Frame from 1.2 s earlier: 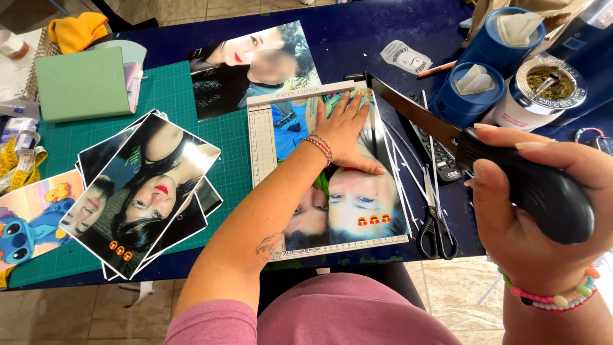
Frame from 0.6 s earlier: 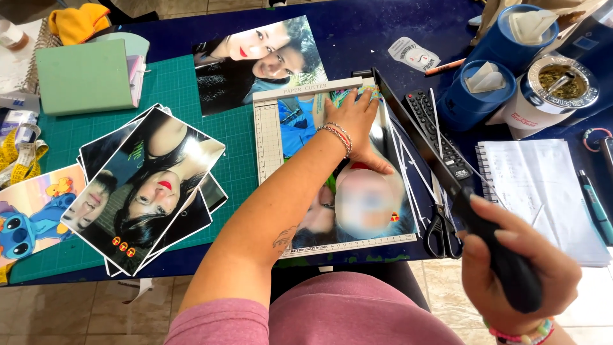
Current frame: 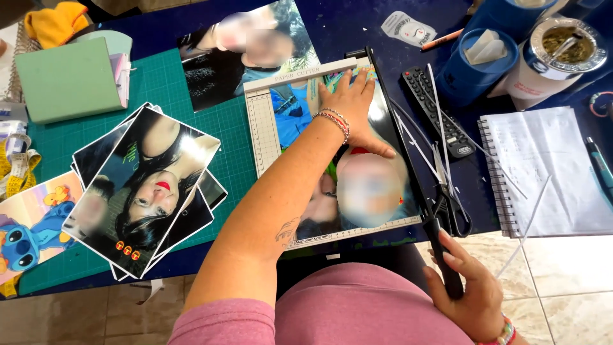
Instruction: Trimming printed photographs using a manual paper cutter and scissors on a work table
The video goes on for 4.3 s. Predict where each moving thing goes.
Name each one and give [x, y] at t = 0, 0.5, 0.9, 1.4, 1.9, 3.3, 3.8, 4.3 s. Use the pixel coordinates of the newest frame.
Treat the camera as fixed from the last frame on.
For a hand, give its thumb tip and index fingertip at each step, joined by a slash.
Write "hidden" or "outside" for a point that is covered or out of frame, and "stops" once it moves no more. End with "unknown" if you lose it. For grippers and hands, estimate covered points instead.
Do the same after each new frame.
black paper cutter blade arm: [418, 187] [441, 181] [441, 155] [444, 150] [446, 144] hidden hidden [471, 123]
couple photo with bright blue and green clothing: [340, 161] [332, 169] [336, 181] [187, 34] [246, 50] stops
dark couple photo with red emoji stickers: [141, 190] [141, 190] [141, 190] [141, 190] [141, 190] [146, 178] [149, 202] [245, 179]
left hand: [396, 159]/[372, 79] [383, 159]/[358, 93] [252, 157]/[233, 131] [124, 95]/[119, 92] [207, 78]/[193, 62] [151, 217]/[83, 224] [153, 282]/[145, 254] [188, 287]/[200, 262]
right hand: [427, 273]/[449, 259] [463, 256]/[491, 252] [490, 221]/[495, 188] unknown

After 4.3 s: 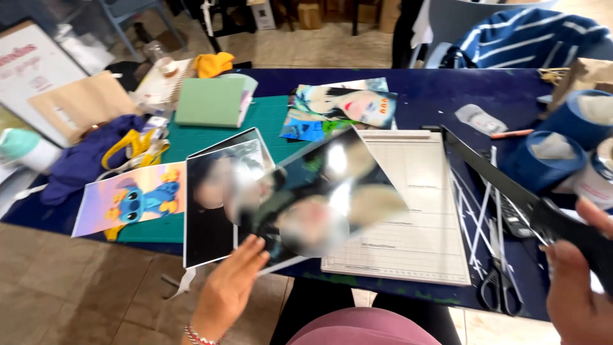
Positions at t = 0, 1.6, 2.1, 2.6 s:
black paper cutter blade arm: [525, 198] [488, 235] [485, 236] [484, 230]
dark couple photo with red emoji stickers: [321, 199] [379, 196] stops
left hand: [252, 271]/[268, 253] [452, 233]/[445, 166] stops
right hand: [565, 229]/[582, 193] [539, 336]/[527, 304] outside/[520, 313] outside/[527, 315]

